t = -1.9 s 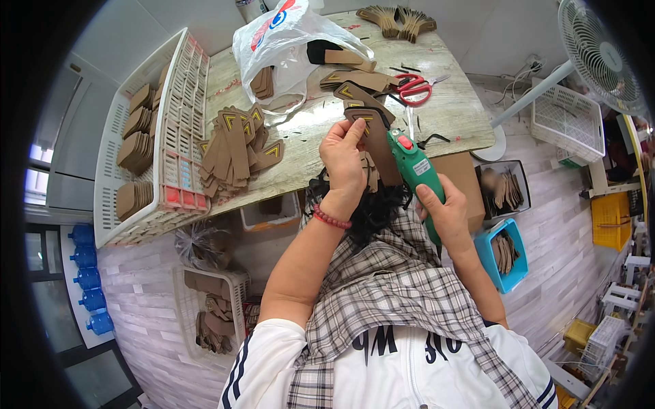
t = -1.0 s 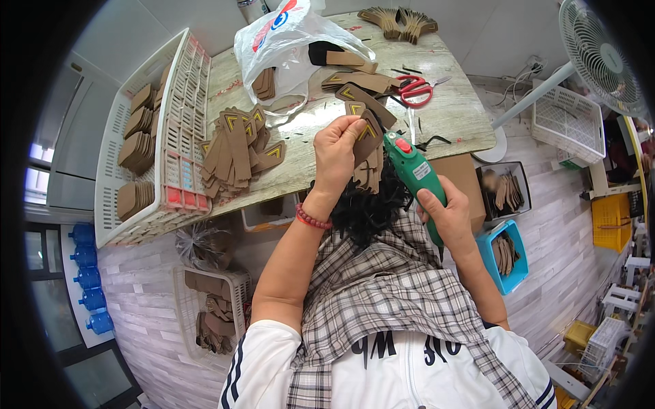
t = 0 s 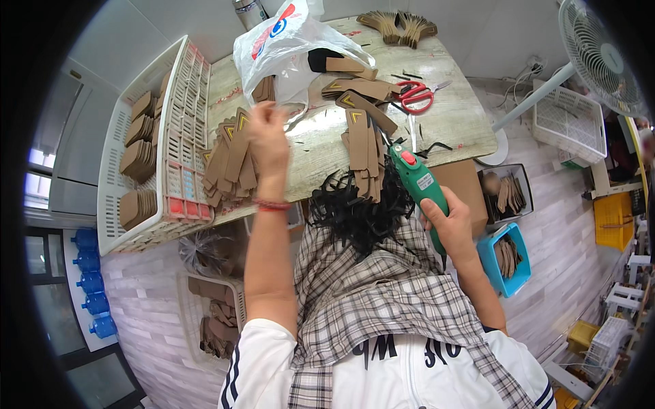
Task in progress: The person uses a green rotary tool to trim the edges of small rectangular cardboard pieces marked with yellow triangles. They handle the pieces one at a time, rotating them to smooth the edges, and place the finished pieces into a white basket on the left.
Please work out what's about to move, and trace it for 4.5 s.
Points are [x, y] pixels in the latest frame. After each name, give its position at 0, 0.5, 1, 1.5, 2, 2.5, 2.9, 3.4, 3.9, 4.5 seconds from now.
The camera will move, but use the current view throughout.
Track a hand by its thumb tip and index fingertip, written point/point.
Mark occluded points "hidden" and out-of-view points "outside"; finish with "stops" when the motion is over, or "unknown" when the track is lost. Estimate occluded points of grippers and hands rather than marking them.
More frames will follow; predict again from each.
brown strip with yellow chevron: [358, 139] [349, 135] [374, 154] [383, 167] [362, 150] [370, 156] [289, 131] [259, 159] stops
brown strip with yellow chevron: hidden hidden hidden hidden hidden hidden [363, 147] [362, 140] [358, 141] [378, 154]
left hand: [287, 107]/[277, 107] [338, 110]/[337, 108] [349, 124]/[349, 125] [365, 139]/[367, 138] [354, 128]/[360, 123] [364, 139]/[369, 134] [289, 113]/[293, 108] [358, 125]/[337, 107] [341, 118]/[341, 115] [362, 129]/[362, 128]

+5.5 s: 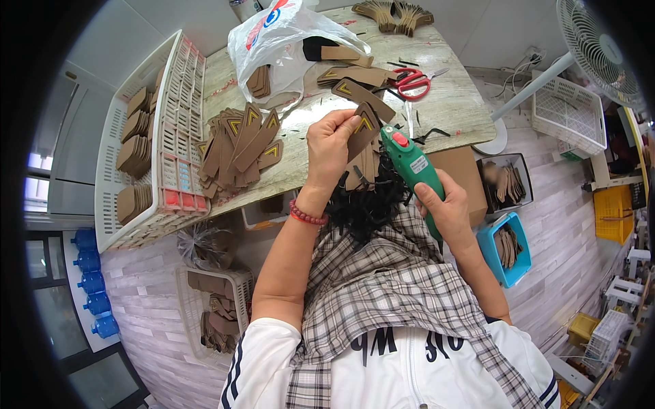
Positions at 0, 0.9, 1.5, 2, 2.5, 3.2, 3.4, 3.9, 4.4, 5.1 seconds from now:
green rotary trimming tool: [414, 167] [420, 169] [417, 181] [405, 186] [403, 186] [406, 187] [406, 185] [395, 175] [410, 177] [404, 175]
brown strip with yellow chevron: [362, 135] [316, 117] [328, 114] [303, 128] [302, 123] [312, 119] [318, 121] [316, 125] [238, 146] [238, 146]
left hand: [356, 118]/[363, 115] [280, 120]/[283, 115] [345, 144]/[348, 144] [343, 144]/[345, 141] [342, 142]/[344, 140] [350, 147]/[352, 146] [356, 153]/[357, 151] [359, 158]/[363, 157] [344, 127]/[319, 128] [332, 118]/[330, 120]
right hand: [416, 186]/[416, 177] [422, 190]/[423, 180] [418, 201]/[420, 190] [407, 209]/[413, 194] [408, 208]/[411, 194] [410, 208]/[414, 195] [410, 206]/[414, 192] [400, 196]/[403, 187] [413, 195]/[415, 189] [407, 193]/[409, 186]

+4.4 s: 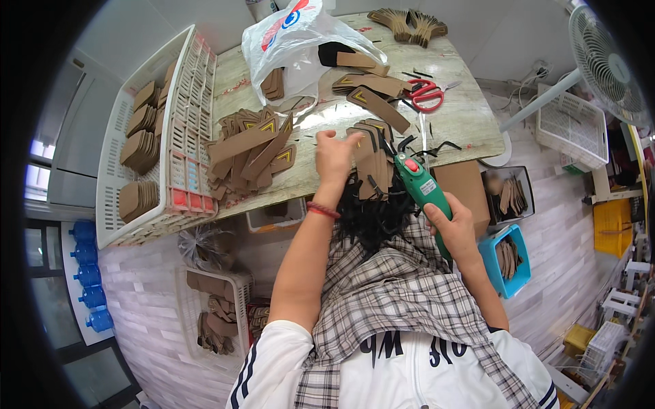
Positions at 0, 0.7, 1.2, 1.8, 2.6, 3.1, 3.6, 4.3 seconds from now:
brown strip with yellow chevron: hidden [371, 150] [390, 162] [375, 165] [381, 170] [362, 162] [375, 166] [298, 156]
left hand: [358, 135]/[331, 134] [348, 126]/[346, 128] [370, 138]/[366, 139] [365, 139]/[364, 136] [376, 151]/[377, 150] [352, 136]/[352, 133] [362, 138]/[362, 135] [368, 140]/[346, 129]

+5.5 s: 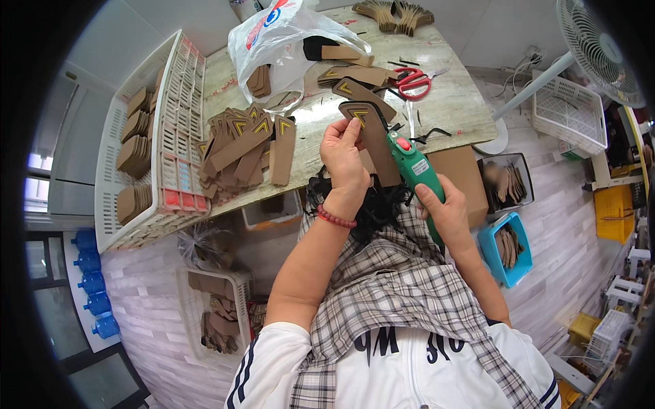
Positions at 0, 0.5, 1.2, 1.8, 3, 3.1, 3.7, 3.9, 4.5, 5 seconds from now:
green rotary trimming tool: [416, 170] [420, 166] [417, 174] [422, 170] [413, 187] [413, 187] [415, 184] [418, 180] [422, 180] [411, 175]
brown strip with yellow chevron: [376, 142] [381, 156] [363, 145] [364, 153] [317, 127] [317, 127] [326, 128] [317, 134] [279, 159] [279, 159]
left hand: [353, 118]/[353, 120] [366, 128]/[364, 127] [355, 130]/[358, 127] [364, 138]/[361, 138] [350, 143]/[353, 141] [350, 143]/[354, 141] [359, 146]/[364, 148] [349, 146]/[352, 146] [365, 134]/[349, 125] [340, 118]/[339, 117]
right hand: [417, 186]/[419, 185] [422, 185]/[423, 182] [419, 193]/[420, 184] [425, 191]/[424, 182] [417, 208]/[420, 197] [416, 207]/[419, 197] [418, 205]/[420, 195] [422, 201]/[422, 190] [425, 197]/[426, 193] [414, 195]/[416, 188]

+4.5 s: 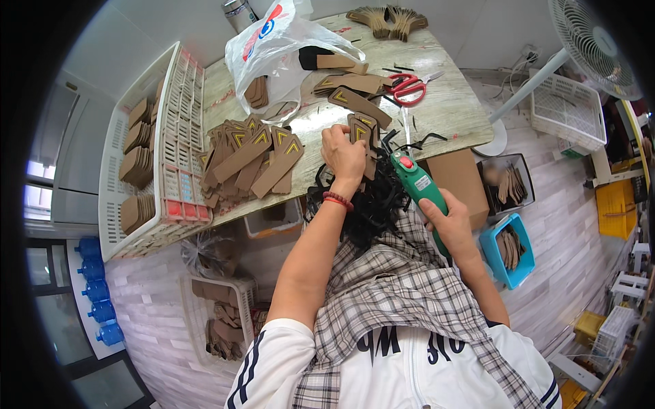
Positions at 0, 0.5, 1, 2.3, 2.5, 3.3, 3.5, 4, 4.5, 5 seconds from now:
brown strip with yellow chevron: [363, 144] [355, 147] [375, 159] [367, 164] [361, 160] [320, 128] [317, 132] [323, 131] [299, 138] [285, 167]
left hand: [362, 142]/[346, 133] [336, 127]/[335, 126] [354, 134]/[357, 135] [366, 150]/[370, 151] [360, 144]/[361, 146] [353, 148]/[350, 139] [352, 148]/[348, 140] [356, 150]/[353, 142] [336, 149]/[333, 144] [369, 130]/[353, 122]

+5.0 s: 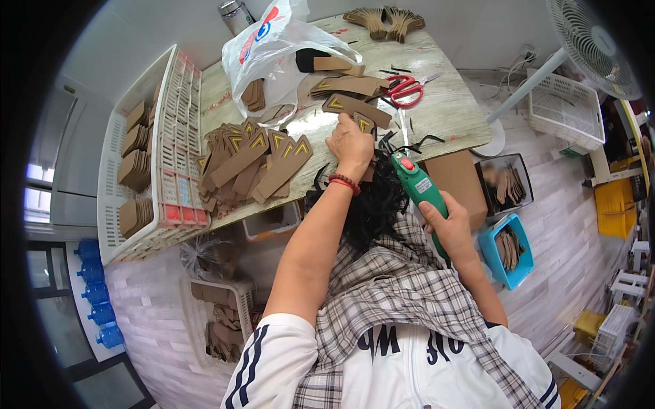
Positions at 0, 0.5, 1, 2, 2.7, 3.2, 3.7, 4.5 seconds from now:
brown strip with yellow chevron: [365, 138] [350, 152] [369, 161] [367, 162] [373, 165] [380, 171] [363, 175] [364, 168]
left hand: [367, 132]/[351, 124] [334, 134]/[335, 134] [347, 139]/[347, 140] [346, 141]/[345, 140] [355, 144]/[353, 143] [363, 149]/[361, 147] [355, 150]/[356, 145] [358, 157]/[360, 152]

